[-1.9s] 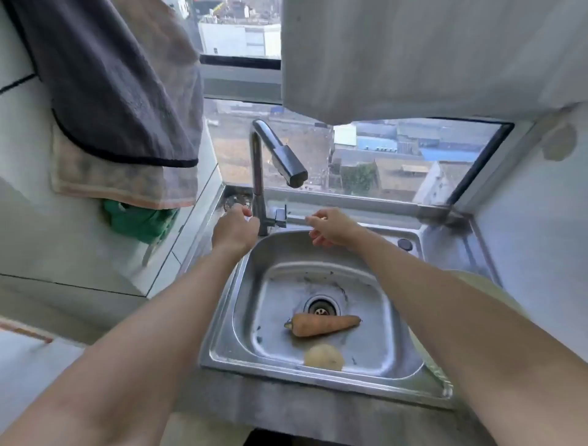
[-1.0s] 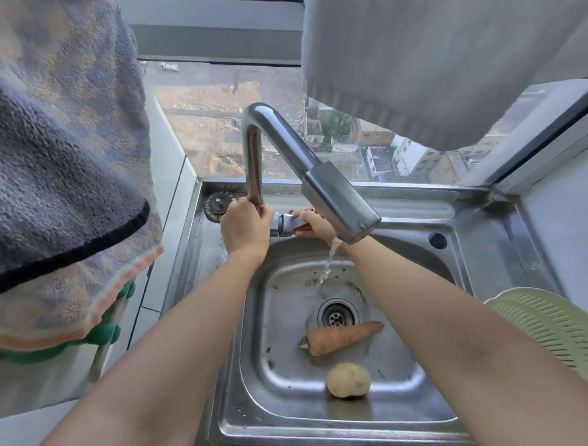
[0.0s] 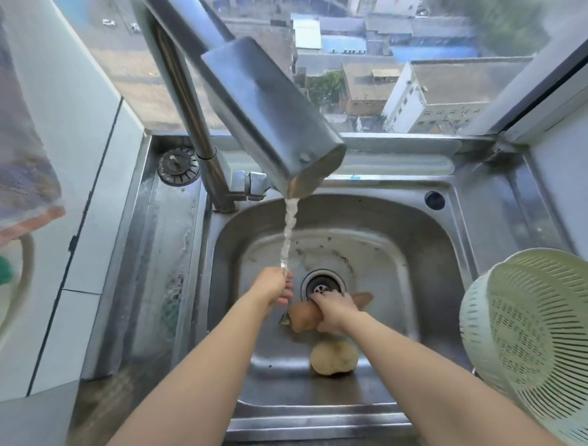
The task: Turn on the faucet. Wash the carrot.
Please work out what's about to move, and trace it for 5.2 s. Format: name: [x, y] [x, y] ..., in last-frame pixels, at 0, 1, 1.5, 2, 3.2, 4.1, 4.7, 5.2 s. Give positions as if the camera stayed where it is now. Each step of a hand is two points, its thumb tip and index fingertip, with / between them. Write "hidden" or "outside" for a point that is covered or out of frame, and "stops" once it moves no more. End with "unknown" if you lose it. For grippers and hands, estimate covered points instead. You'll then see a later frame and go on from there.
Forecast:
orange carrot: [325, 310] [302, 303] [307, 292] [297, 269] [284, 282] [285, 295] [286, 283] [278, 279]
left hand: [285, 276]/[291, 279] [293, 234]/[282, 242] [288, 236]/[282, 242] [268, 264]/[266, 266] [300, 317]/[293, 311] [302, 336]/[299, 321] [300, 307]/[282, 294] [287, 305]/[273, 295]
right hand: [318, 324]/[313, 297] [293, 243]/[275, 264] [299, 238]/[278, 287] [322, 256]/[326, 265] [262, 238]/[269, 251] [266, 240]/[283, 253] [296, 214]/[301, 234] [288, 219]/[295, 233]

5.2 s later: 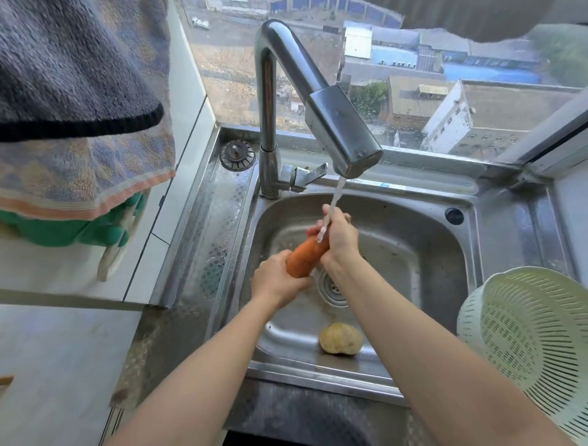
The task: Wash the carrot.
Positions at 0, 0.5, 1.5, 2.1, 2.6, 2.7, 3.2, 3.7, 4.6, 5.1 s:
orange carrot: [307, 256] [301, 265] [329, 276] [334, 267] [338, 264] [331, 263] [309, 256] [307, 245] [314, 250] [316, 260]
left hand: [310, 279]/[300, 270] [312, 288]/[305, 281] [292, 221]/[296, 233] [297, 221]/[302, 230] [298, 218]/[313, 229] [309, 221]/[313, 232] [295, 227]/[315, 234] [316, 238]/[310, 239] [310, 234]/[316, 239] [305, 222]/[318, 243]
right hand: [322, 210]/[327, 221] [305, 212]/[319, 224] [340, 295]/[328, 296] [341, 297]/[337, 287] [347, 299]/[345, 285] [340, 295]/[342, 278] [316, 246]/[307, 260] [329, 237]/[315, 254] [312, 244]/[307, 257] [310, 286]/[324, 260]

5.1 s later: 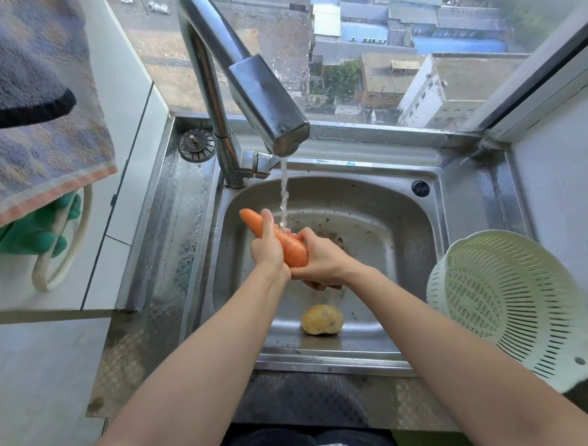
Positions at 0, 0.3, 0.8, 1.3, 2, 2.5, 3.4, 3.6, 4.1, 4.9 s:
orange carrot: [286, 246] [292, 240] [283, 250] [286, 245] [289, 247] [293, 251] [303, 250] [295, 249] [302, 255] [271, 239]
left hand: [271, 208]/[287, 229] [290, 224]/[287, 222] [271, 221]/[281, 231] [285, 231]/[286, 234] [283, 225]/[287, 227] [283, 230]/[285, 231] [270, 207]/[285, 216] [254, 210]/[275, 216] [288, 221]/[286, 221] [248, 215]/[265, 222]
right hand: [281, 272]/[295, 245] [298, 225]/[289, 244] [283, 254]/[275, 248] [285, 238]/[280, 243] [291, 238]/[286, 242] [296, 242]/[290, 245] [303, 273]/[308, 255] [300, 275]/[305, 256] [298, 278]/[308, 263] [275, 238]/[269, 231]

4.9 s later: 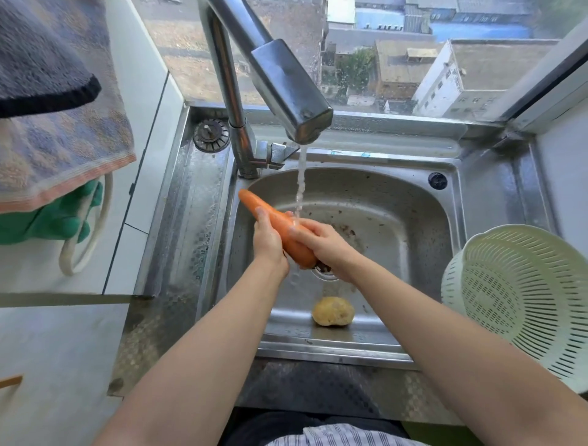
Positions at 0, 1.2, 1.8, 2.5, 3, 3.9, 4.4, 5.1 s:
orange carrot: [284, 231] [284, 248] [282, 248] [290, 249] [290, 251] [291, 247] [289, 250] [289, 252]
left hand: [262, 206]/[278, 214] [301, 262]/[294, 261] [293, 268]/[290, 267] [305, 260]/[300, 255] [306, 267]/[306, 258] [302, 260]/[284, 243] [305, 262]/[283, 246] [309, 262]/[289, 245]
right hand: [288, 229]/[283, 222] [279, 211]/[287, 205] [284, 213]/[290, 206] [287, 208]/[295, 205] [294, 208]/[294, 197] [296, 201]/[296, 205] [292, 226]/[292, 210] [288, 210]/[291, 208]

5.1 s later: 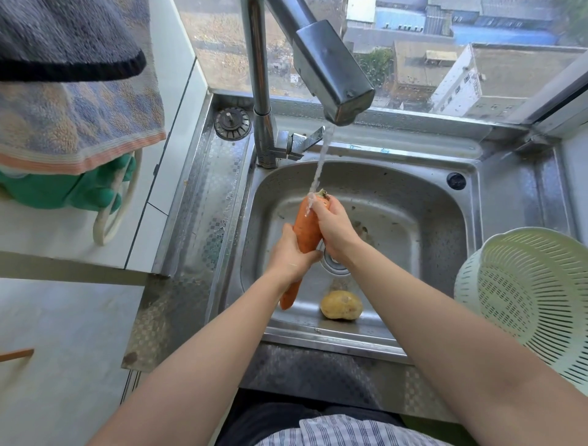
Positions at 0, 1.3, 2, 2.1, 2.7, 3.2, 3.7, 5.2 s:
orange carrot: [304, 242] [302, 241] [313, 241] [318, 240] [311, 227] [307, 220] [296, 221] [326, 218]
left hand: [323, 253]/[304, 235] [313, 255]/[305, 230] [303, 219]/[327, 237] [315, 226]/[330, 230] [313, 211]/[325, 223] [308, 201]/[319, 217] [277, 208]/[302, 225] [311, 197]/[334, 208]
right hand: [305, 200]/[308, 199] [301, 192]/[304, 195] [340, 184]/[320, 194] [346, 184]/[326, 197] [339, 173]/[327, 187] [305, 191]/[325, 180] [285, 216]/[322, 178] [319, 183]/[347, 176]

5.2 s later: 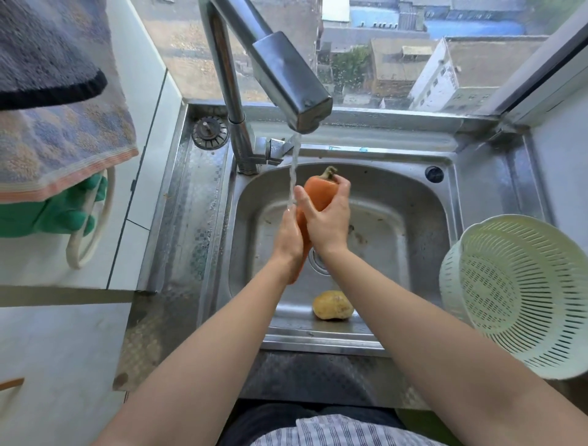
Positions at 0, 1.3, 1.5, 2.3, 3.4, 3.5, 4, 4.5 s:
orange carrot: [310, 221] [284, 235] [285, 235] [294, 240] [294, 249] [294, 248] [296, 252] [291, 242]
left hand: [293, 201]/[317, 210] [261, 226]/[291, 241] [261, 220]/[287, 236] [307, 241]/[294, 228] [304, 251]/[292, 231] [303, 249]/[293, 231] [305, 249]/[301, 238] [304, 243]/[286, 222]
right hand: [299, 187]/[326, 178] [275, 196]/[274, 193] [278, 203]/[272, 197] [273, 210]/[279, 206] [290, 212]/[285, 207] [293, 212]/[286, 206] [292, 213]/[278, 214] [301, 212]/[287, 207]

